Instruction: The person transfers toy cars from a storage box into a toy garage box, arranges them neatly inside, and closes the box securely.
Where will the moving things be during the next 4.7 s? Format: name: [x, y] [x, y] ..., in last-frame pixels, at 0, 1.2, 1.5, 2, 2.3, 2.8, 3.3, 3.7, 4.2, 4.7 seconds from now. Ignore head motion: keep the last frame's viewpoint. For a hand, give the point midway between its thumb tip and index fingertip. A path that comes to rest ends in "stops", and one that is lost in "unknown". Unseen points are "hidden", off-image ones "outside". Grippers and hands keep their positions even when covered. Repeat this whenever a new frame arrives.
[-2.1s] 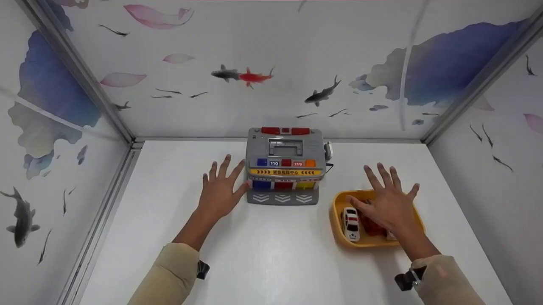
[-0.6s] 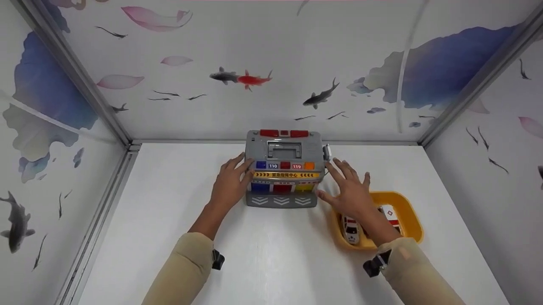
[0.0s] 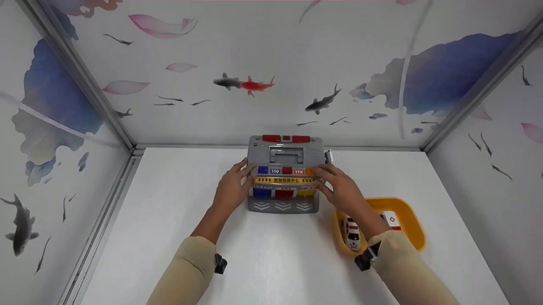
white toy ambulance: [391, 223] [391, 223] [391, 223] [391, 223] [391, 223] [403, 235] [397, 234] [393, 230] [391, 227] [400, 226]
right hand: [315, 178] [321, 175] [322, 176] [346, 191] [368, 203] [385, 221] [385, 230] [384, 229] [386, 228] [389, 222]

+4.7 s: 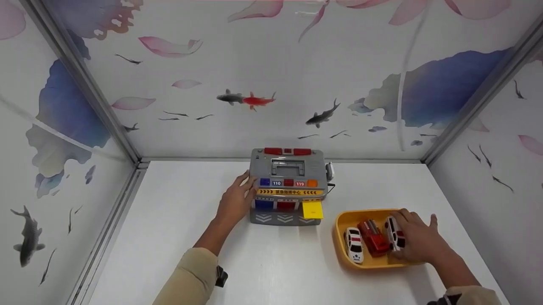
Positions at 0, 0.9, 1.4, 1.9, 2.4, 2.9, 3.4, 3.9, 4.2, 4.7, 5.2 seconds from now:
white toy ambulance: [395, 234] [362, 233] [342, 235] [329, 241] [323, 246] [322, 252] [311, 255] [307, 243] [306, 240] [303, 237] [303, 234]
right hand: [391, 235] [362, 229] [342, 229] [329, 234] [324, 241] [322, 245] [309, 247] [308, 239] [307, 237] [305, 235] [305, 232]

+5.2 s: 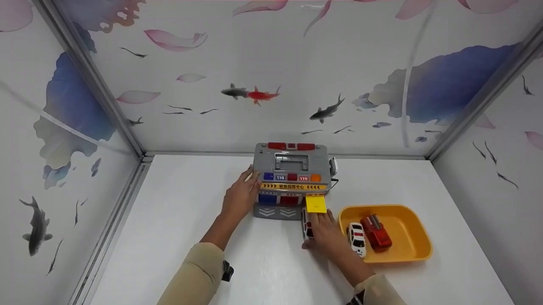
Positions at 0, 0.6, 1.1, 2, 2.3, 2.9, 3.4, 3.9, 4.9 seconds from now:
white toy ambulance: [308, 225] [307, 221] [307, 217] [307, 214] [306, 212] [305, 209] hidden hidden hidden

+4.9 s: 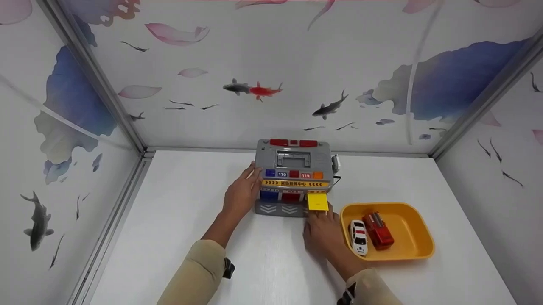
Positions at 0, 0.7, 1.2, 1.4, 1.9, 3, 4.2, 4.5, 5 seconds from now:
right hand: [311, 217] [304, 226] [311, 229] [312, 229] [319, 226] [314, 195] [313, 189] [313, 187] [316, 185]

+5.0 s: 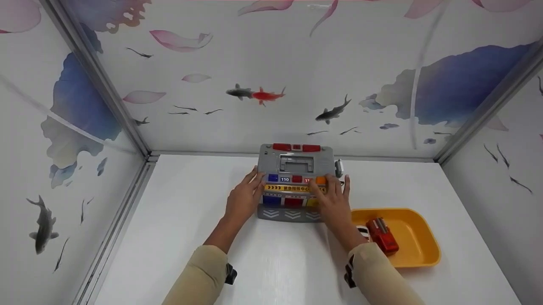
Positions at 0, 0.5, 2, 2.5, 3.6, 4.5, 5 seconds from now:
right hand: [318, 190] [319, 190] [312, 193] [303, 193] [302, 191] [309, 194] [337, 204]

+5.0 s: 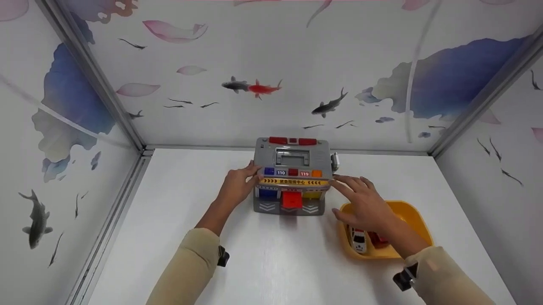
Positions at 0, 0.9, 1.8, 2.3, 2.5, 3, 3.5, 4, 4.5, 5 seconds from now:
red toy fire truck: [378, 237] [376, 228] [377, 230] [376, 231] [376, 231] [378, 231] [380, 229] [374, 226] [362, 222] [345, 220]
right hand: [333, 196] [370, 221] [373, 231] [370, 231] [369, 233] [368, 232] [370, 227] [363, 224] [352, 222] [335, 221]

